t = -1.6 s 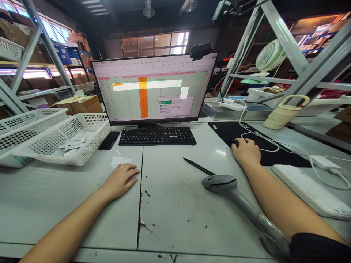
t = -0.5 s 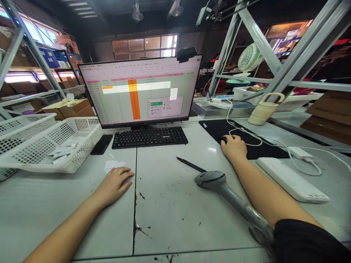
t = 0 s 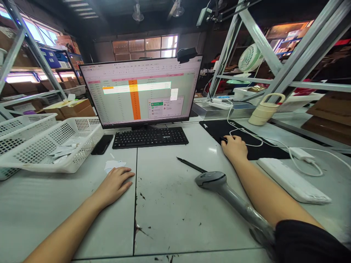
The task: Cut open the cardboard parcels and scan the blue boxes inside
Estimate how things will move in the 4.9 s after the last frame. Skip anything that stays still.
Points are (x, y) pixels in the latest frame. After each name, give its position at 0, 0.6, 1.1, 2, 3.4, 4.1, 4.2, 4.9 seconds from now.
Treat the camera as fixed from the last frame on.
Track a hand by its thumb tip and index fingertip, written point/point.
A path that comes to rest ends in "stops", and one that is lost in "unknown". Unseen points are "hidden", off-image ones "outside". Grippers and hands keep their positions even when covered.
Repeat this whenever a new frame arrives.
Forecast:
white paper scraps: (114, 165) (114, 165) (114, 165) (114, 165) (114, 165) (118, 164) (120, 165) (131, 179)
left hand: (129, 181)/(134, 175) (129, 181)/(134, 175) (129, 181)/(134, 175) (130, 181)/(134, 175) (130, 181)/(135, 175) (124, 174)/(123, 161) (124, 175)/(121, 162) (134, 151)/(129, 148)

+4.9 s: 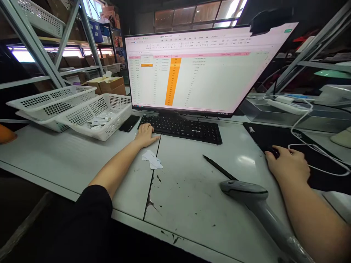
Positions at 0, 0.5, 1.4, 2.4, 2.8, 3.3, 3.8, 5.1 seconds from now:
left hand: (158, 137)/(154, 132) (158, 136)/(154, 127) (158, 136)/(154, 123) (158, 136)/(154, 123) (156, 136)/(152, 123) (158, 138)/(154, 125) (158, 135)/(154, 123) (157, 135)/(155, 126)
right hand: (266, 149)/(274, 148) (268, 148)/(275, 147) (268, 149)/(274, 149) (268, 149)/(274, 149) (273, 151)/(279, 149) (272, 151)/(279, 149) (275, 152)/(280, 148) (274, 152)/(285, 145)

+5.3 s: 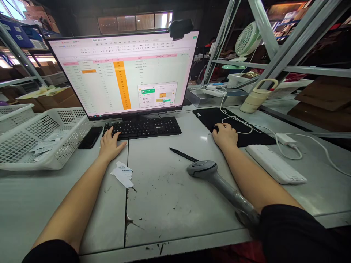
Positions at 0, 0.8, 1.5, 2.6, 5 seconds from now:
right hand: (214, 129)/(215, 126) (214, 129)/(216, 125) (215, 129)/(215, 127) (221, 119)/(223, 117) outside

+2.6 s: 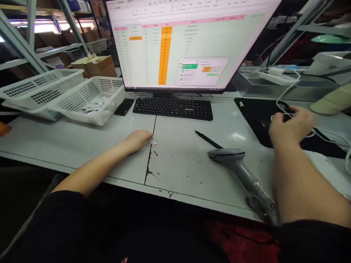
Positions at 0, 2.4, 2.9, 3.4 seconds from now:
green woven sack: hidden (16, 220) (14, 212) (35, 192)
left hand: (147, 138)/(151, 139) outside unknown
right hand: (278, 109)/(283, 108) (49, 201)/(37, 195) (67, 174)/(57, 168) (78, 179)/(76, 176)

